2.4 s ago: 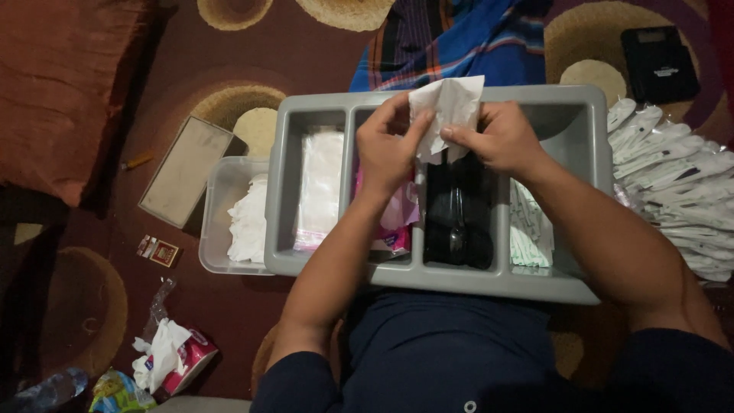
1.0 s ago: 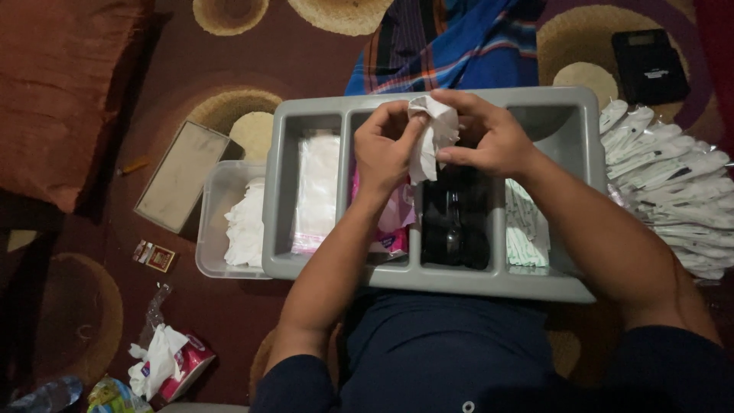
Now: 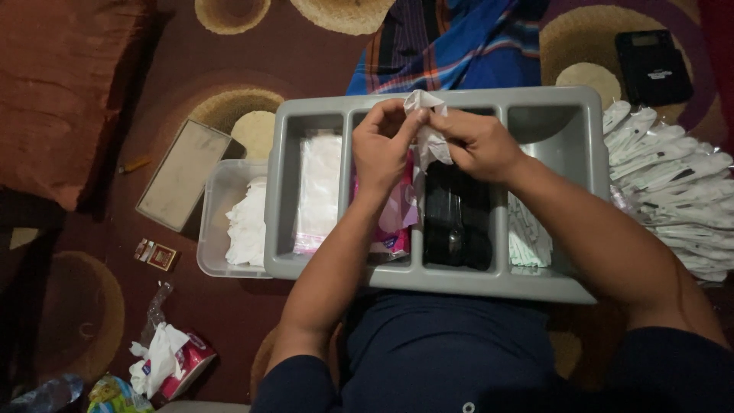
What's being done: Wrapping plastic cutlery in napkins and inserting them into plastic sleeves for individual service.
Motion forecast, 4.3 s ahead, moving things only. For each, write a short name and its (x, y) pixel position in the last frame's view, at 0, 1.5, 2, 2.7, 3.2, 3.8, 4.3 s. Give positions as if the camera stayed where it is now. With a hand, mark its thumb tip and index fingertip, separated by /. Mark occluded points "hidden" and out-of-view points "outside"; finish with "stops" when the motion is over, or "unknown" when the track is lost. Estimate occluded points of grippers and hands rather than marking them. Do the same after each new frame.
white napkin wrapped around plastic cutlery: (428, 126) (428, 137) (422, 134) (414, 128) (409, 129) (411, 131) (429, 96)
left hand: (425, 113)/(414, 105) (422, 117)/(416, 111) (430, 117)/(416, 110) (396, 103)/(389, 98) (392, 104)/(387, 101) (399, 106)/(392, 103) (440, 136)/(421, 116)
right hand: (440, 142)/(427, 117) (438, 131)/(432, 121) (432, 142)/(424, 121) (448, 140)/(445, 134) (430, 165)/(425, 141) (430, 172)/(417, 119) (430, 150)/(425, 99)

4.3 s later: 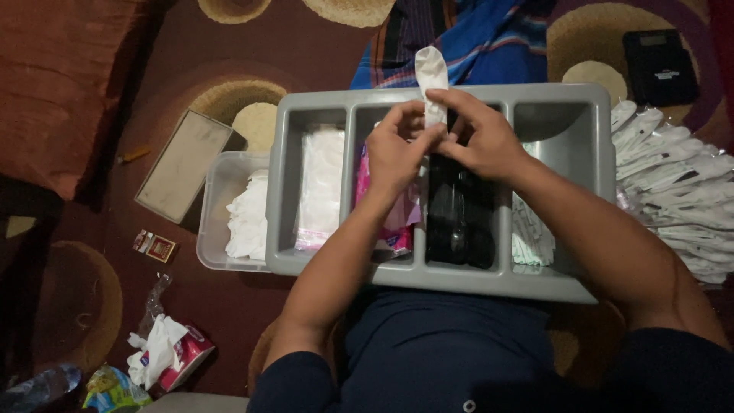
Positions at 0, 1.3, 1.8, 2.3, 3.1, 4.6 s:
white napkin wrapped around plastic cutlery: (434, 89) (457, 75) (444, 92) (447, 84) (456, 86) (464, 69)
left hand: (444, 130)/(425, 110) (458, 142)/(452, 133) (441, 118)/(430, 102) (446, 129)/(447, 121) (443, 128)/(444, 114) (460, 135)/(462, 132)
right hand: (433, 144)/(429, 93) (457, 114)/(455, 75) (449, 124)/(445, 90) (454, 117)/(443, 90) (453, 121)/(450, 90) (454, 117)/(458, 76)

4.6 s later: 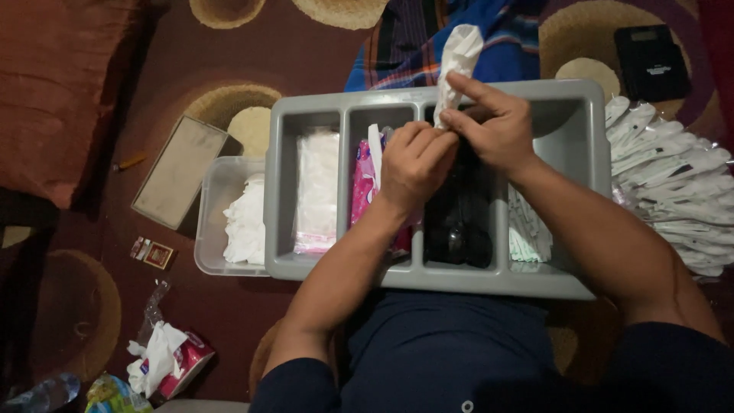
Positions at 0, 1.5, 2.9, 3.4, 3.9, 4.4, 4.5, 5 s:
white napkin wrapped around plastic cutlery: (456, 72) (579, 44) (469, 76) (467, 78) (503, 64) (511, 64) (509, 63) (507, 71)
white and green toothpick packet: hidden hidden (459, 106) (458, 104) (490, 98) (501, 96) stops
left hand: (453, 138)/(455, 134) (556, 181)/(545, 180) (448, 119)/(455, 100) (450, 123)/(455, 100) (387, 129)/(385, 125) (411, 146)/(406, 139) (447, 171)/(440, 166) (357, 135)/(350, 136)
right hand: (448, 119)/(451, 79) (605, 29)/(616, 30) (468, 124)/(469, 79) (464, 118)/(464, 79) (501, 96)/(505, 58) (511, 89)/(520, 54) stops

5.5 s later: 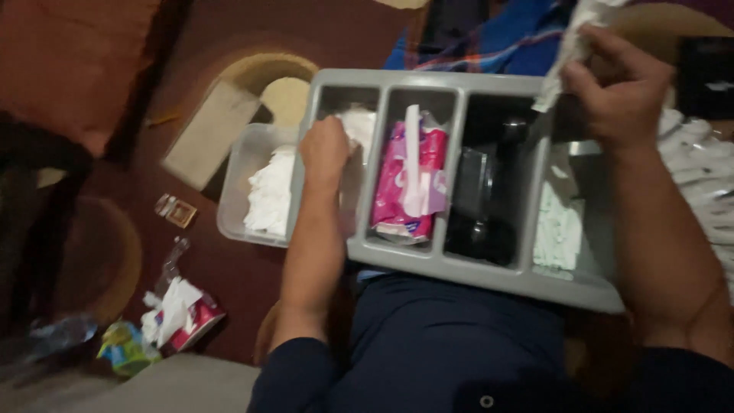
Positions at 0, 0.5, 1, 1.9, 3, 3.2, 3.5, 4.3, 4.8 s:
white napkin wrapped around plastic cutlery: (572, 46) (576, 35) (556, 39) (504, 73) (500, 75) (523, 58) (541, 46) (545, 59) (534, 72)
white and green toothpick packet: (555, 80) (553, 74) (537, 82) (506, 110) (501, 112) (517, 101) (529, 88) (541, 99) (534, 108)
clear plastic sleeve: hidden (350, 150) (352, 114) (464, 54) (467, 41) (470, 54) (494, 81) (465, 71) (450, 52)
left hand: (341, 141)/(336, 140) (338, 134)/(339, 139) (351, 96)/(337, 66) (472, 62)/(449, 42) (474, 64)/(457, 48) (491, 75)/(488, 60) (509, 97)/(508, 92) (470, 74)/(458, 59) (464, 66)/(447, 52)
right hand: (573, 72)/(585, 34) (566, 70)/(581, 31) (549, 81)/(561, 39) (510, 106)/(516, 69) (504, 105)/(508, 70) (520, 91)/(530, 53) (538, 79)/(553, 40) (542, 92)/(549, 55) (536, 100)/(539, 64)

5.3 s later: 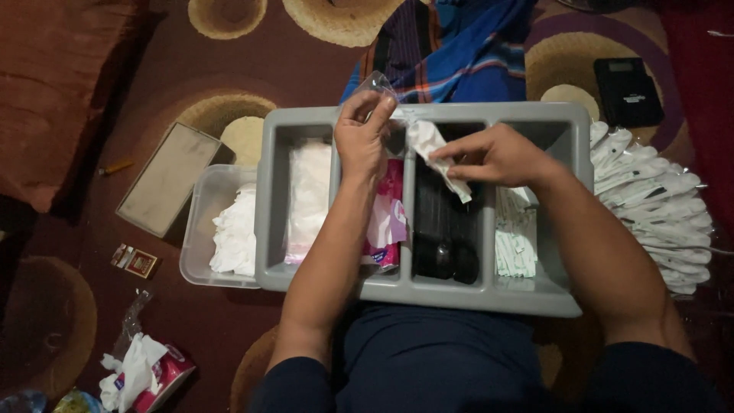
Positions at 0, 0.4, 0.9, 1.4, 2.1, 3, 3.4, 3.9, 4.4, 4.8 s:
clear plastic sleeve: (381, 98) (385, 96) (393, 94) (400, 87) (399, 88) (403, 87) (404, 86) (394, 85) (402, 90) (406, 86)
left hand: (395, 100)/(376, 95) (404, 103)/(384, 96) (411, 104)/(392, 99) (402, 100)/(395, 102) (413, 96)/(402, 100) (400, 98)/(396, 101) (400, 97)/(396, 99) (389, 98)/(387, 100) (406, 101)/(392, 101) (416, 107)/(402, 102)
right hand: (452, 177)/(438, 156) (443, 177)/(430, 159) (442, 172)/(428, 152) (445, 166)/(433, 148) (445, 168)/(432, 149) (447, 164)/(435, 143) (450, 163)/(438, 141) stops

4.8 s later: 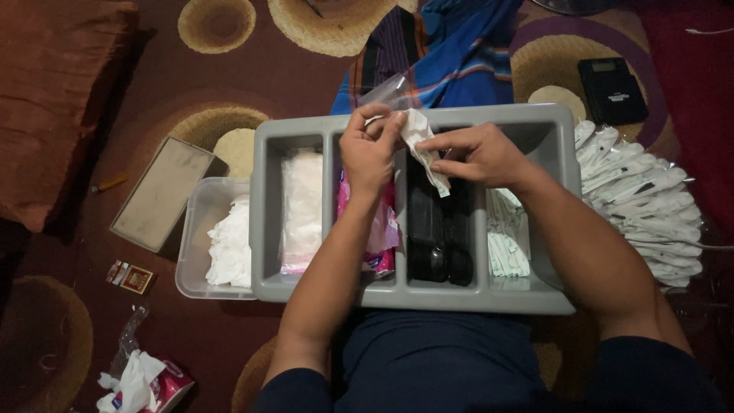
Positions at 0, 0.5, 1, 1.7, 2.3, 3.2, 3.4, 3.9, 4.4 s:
white napkin wrapped around plastic cutlery: (424, 149) (426, 144) (429, 142) (432, 137) (431, 132) (403, 111) (403, 111) (401, 103) (402, 101)
white and green toothpick packet: (435, 171) (437, 165) (438, 159) (440, 156) (439, 152) hidden hidden (409, 115) (412, 115)
clear plastic sleeve: (390, 95) (392, 97) (396, 99) (401, 94) (403, 86) (374, 79) (374, 79) (384, 79) (389, 78)
left hand: (401, 116)/(387, 111) (404, 115)/(391, 111) (410, 120)/(397, 113) (420, 126)/(406, 113) (430, 138)/(412, 113) (405, 121)/(380, 104) (407, 121)/(382, 104) (415, 123)/(392, 106) (425, 129)/(402, 118)
right hand: (435, 166)/(424, 144) (440, 164)/(430, 139) (443, 156)/(445, 115) (445, 156)/(441, 121) (444, 150)/(441, 113) (432, 153)/(435, 150) (432, 155)/(433, 158) (431, 147)/(432, 152) (432, 145)/(433, 144)

